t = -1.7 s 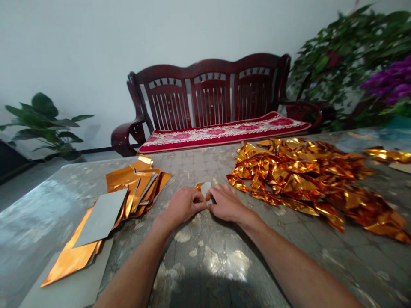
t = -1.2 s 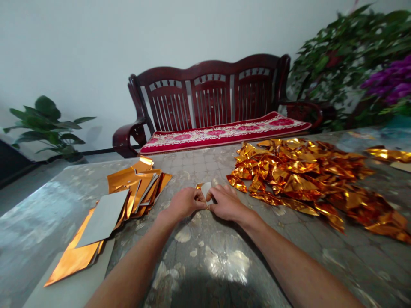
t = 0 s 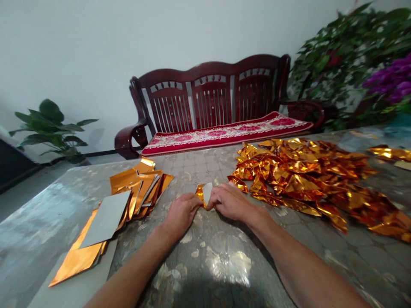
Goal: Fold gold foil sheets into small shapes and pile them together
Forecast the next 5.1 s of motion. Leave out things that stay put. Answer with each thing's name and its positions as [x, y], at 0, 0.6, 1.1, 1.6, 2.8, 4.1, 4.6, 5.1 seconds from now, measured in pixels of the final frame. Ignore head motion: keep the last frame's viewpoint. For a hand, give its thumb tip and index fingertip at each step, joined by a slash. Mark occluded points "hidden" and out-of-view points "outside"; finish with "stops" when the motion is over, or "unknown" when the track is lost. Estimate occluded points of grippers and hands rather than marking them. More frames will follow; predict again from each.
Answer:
small folded gold foil sheet: [205, 194] [200, 201] [200, 202] [200, 202] [199, 203] [204, 201] [201, 200] [202, 207]
left hand: [200, 205]/[205, 207] [200, 216]/[207, 213] [199, 214]/[200, 212] [200, 213]/[201, 211] [185, 207]/[190, 201] [206, 226]/[211, 211] [206, 228]/[212, 210] [195, 206]/[198, 205]
right hand: [215, 204]/[207, 209] [214, 206]/[213, 209] [209, 210]/[206, 208] [208, 206]/[210, 209] [206, 203]/[208, 204] [215, 186]/[213, 191] [210, 196]/[210, 195] [207, 200]/[200, 200]

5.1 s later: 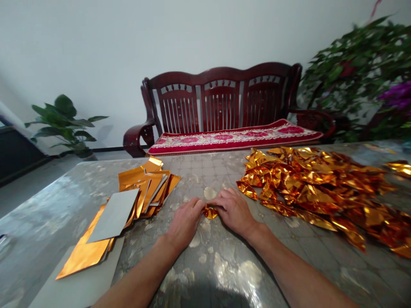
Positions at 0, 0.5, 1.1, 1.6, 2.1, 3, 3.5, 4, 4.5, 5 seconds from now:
small folded gold foil sheet: [210, 211] [207, 211] [209, 211] [208, 212] [208, 204] [190, 209] [192, 216] [201, 208] [207, 211] [207, 211]
left hand: [203, 210]/[206, 209] [203, 212]/[202, 214] [202, 206]/[199, 200] [203, 206]/[198, 206] [200, 198]/[197, 195] [198, 196]/[199, 192] [207, 208]/[204, 205] [206, 195]/[205, 193] [215, 196]/[210, 202] [215, 194]/[212, 199]
right hand: [215, 205]/[207, 204] [214, 210]/[212, 213] [215, 210]/[217, 206] [214, 209]/[214, 207] [215, 200]/[215, 204] [212, 196]/[207, 192] [208, 201]/[208, 204] [213, 196]/[215, 202] [218, 186]/[215, 194] [214, 193]/[213, 196]

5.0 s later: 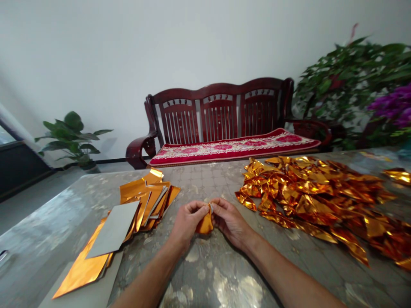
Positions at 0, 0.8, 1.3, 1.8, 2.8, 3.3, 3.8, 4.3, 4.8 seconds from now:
small folded gold foil sheet: [205, 223] [206, 228] [206, 223] [214, 210] [212, 207] [211, 208] [206, 208] stops
left hand: [213, 206]/[210, 211] [211, 208]/[213, 213] [209, 204]/[206, 206] [206, 209]/[208, 210] [203, 210]/[203, 206] [201, 211]/[201, 212] [198, 205]/[196, 198] [197, 204]/[195, 209] [198, 203]/[193, 205]
right hand: [211, 205]/[211, 207] [210, 206]/[212, 207] [210, 204]/[211, 213] [222, 195]/[221, 203] [219, 197]/[221, 202] [218, 198]/[220, 203] [214, 203]/[217, 204] [217, 204]/[218, 210] [215, 206]/[215, 210]

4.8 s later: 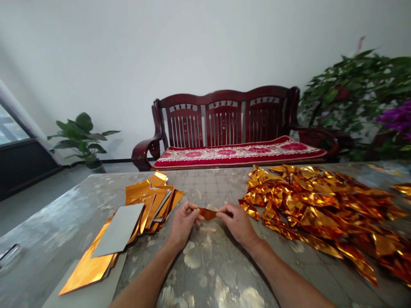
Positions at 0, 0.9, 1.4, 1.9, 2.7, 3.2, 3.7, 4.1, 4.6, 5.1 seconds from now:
left hand: [202, 209]/[197, 211] [202, 213]/[205, 207] [204, 211]/[205, 207] [204, 213]/[206, 209] [202, 214]/[205, 211] [201, 214]/[203, 207] [202, 209]/[207, 209] [201, 210]/[206, 211] [204, 211]/[205, 214] [205, 211]/[205, 216]
right hand: [218, 213]/[218, 217] [217, 214]/[215, 215] [217, 213]/[215, 216] [218, 213]/[216, 214] [217, 214]/[215, 216] [216, 213]/[213, 214] [218, 210]/[213, 212] [218, 211]/[213, 210] [217, 210]/[215, 214] [217, 211]/[215, 215]

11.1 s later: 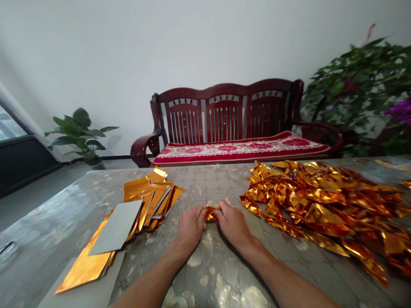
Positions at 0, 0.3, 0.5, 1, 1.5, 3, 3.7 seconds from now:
left hand: [205, 210]/[208, 218] [205, 210]/[209, 217] [206, 210]/[211, 217] [204, 206]/[208, 209] [204, 206]/[209, 208] [214, 211]/[209, 210] [212, 207]/[209, 211]
right hand: [216, 210]/[216, 214] [217, 209]/[216, 214] [217, 209]/[216, 214] [217, 205]/[212, 206] [217, 206]/[213, 206] [214, 211]/[213, 206] [215, 209]/[212, 210]

